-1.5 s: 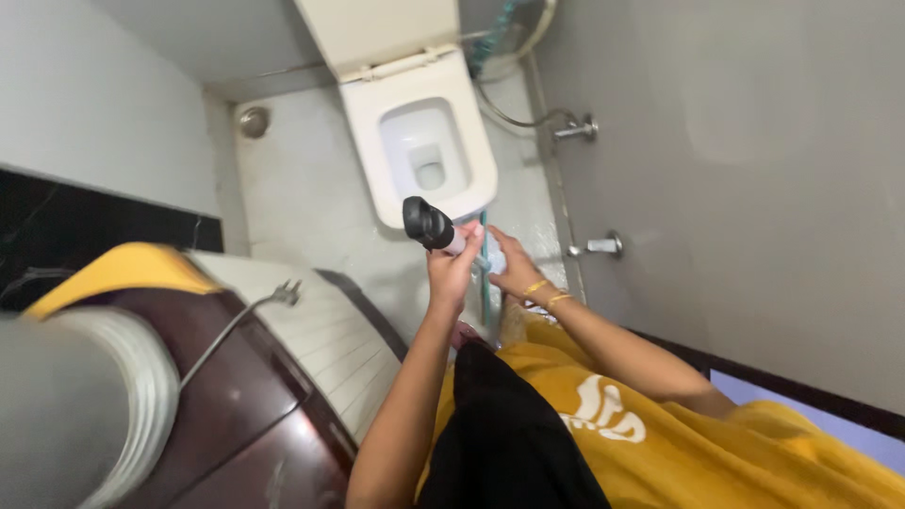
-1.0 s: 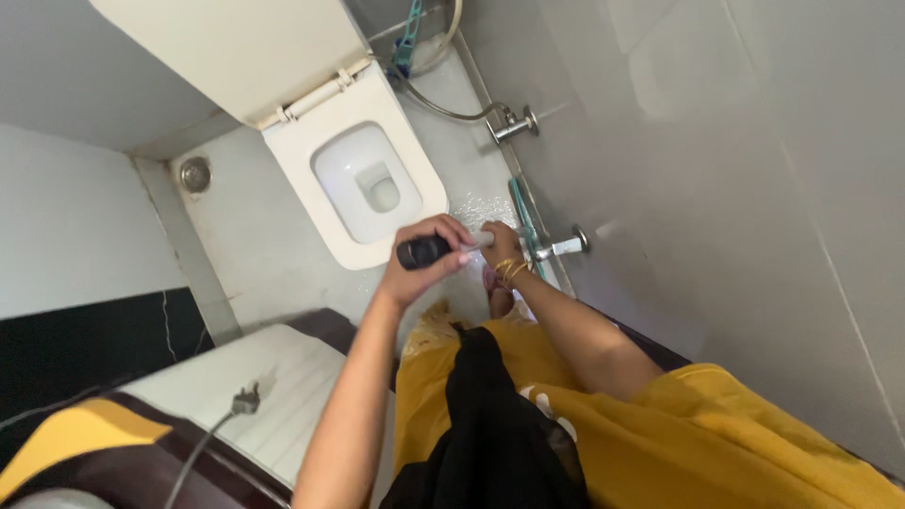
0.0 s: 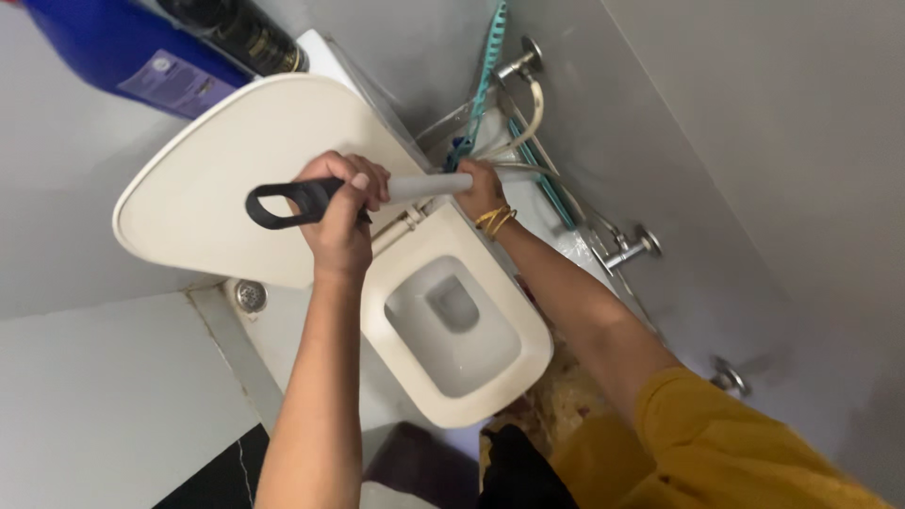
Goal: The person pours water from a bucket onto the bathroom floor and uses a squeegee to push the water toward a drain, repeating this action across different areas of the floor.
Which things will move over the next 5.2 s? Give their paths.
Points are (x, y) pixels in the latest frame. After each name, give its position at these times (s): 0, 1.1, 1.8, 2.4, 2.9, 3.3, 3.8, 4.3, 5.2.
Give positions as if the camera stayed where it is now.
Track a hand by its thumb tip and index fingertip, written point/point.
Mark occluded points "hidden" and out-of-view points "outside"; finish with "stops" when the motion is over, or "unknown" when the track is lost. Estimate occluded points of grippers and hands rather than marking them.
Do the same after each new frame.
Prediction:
floor squeegee with long grey pole and teal blade: (436, 184) (387, 187) (435, 230) (508, 266) (517, 247) (513, 250) (496, 234) (500, 217) (480, 233)
teal toilet brush with blue bristles: (482, 88) (482, 88) (482, 88) (482, 88) (486, 106) (468, 118) (520, 137) (485, 140) (489, 140)
left hand: (356, 182)/(351, 194) (286, 191)/(285, 198) (380, 263)/(405, 240) (517, 245)/(505, 244) (523, 229)/(512, 229) (529, 230)/(517, 231) (511, 194)/(499, 197) (513, 194)/(509, 202) (496, 215)/(494, 226)
right hand: (455, 183)/(460, 178) (425, 192)/(428, 184) (452, 244)/(448, 228) (507, 36)/(501, 49) (526, 24)/(506, 47) (477, 52)/(465, 70) (529, 139)/(530, 128) (499, 136)/(501, 134) (506, 134)/(506, 135)

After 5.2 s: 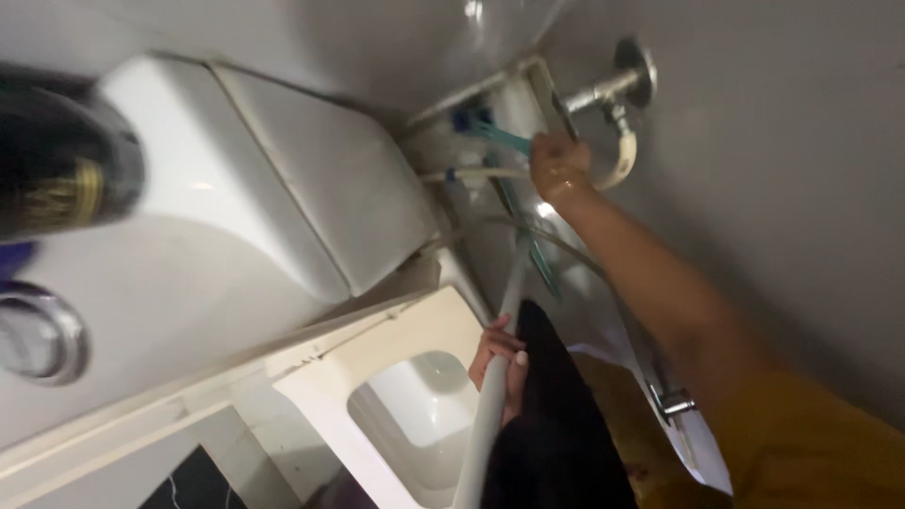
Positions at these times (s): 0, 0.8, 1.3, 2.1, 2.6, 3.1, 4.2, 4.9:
floor squeegee with long grey pole and teal blade: (496, 370) (481, 374) (525, 367) (503, 382) (478, 401) (472, 398) (431, 447) (471, 394)
teal toilet brush with blue bristles: (512, 141) (492, 158) (491, 138) (541, 164) (487, 177) (528, 148) (601, 384) (575, 174)
left hand: (525, 347)/(519, 357) (515, 351)/(509, 359) (557, 342)/(542, 350) (538, 353)/(524, 359) (515, 365)/(508, 370) (508, 360)/(500, 365) (479, 365)/(474, 339) (487, 345)/(483, 336)
right hand: (544, 155)/(542, 154) (526, 162)/(543, 163) (545, 147)/(540, 130) (552, 164)/(543, 176) (497, 228)/(506, 222) (522, 199)/(533, 181) (628, 442)/(633, 401) (601, 217)/(596, 206)

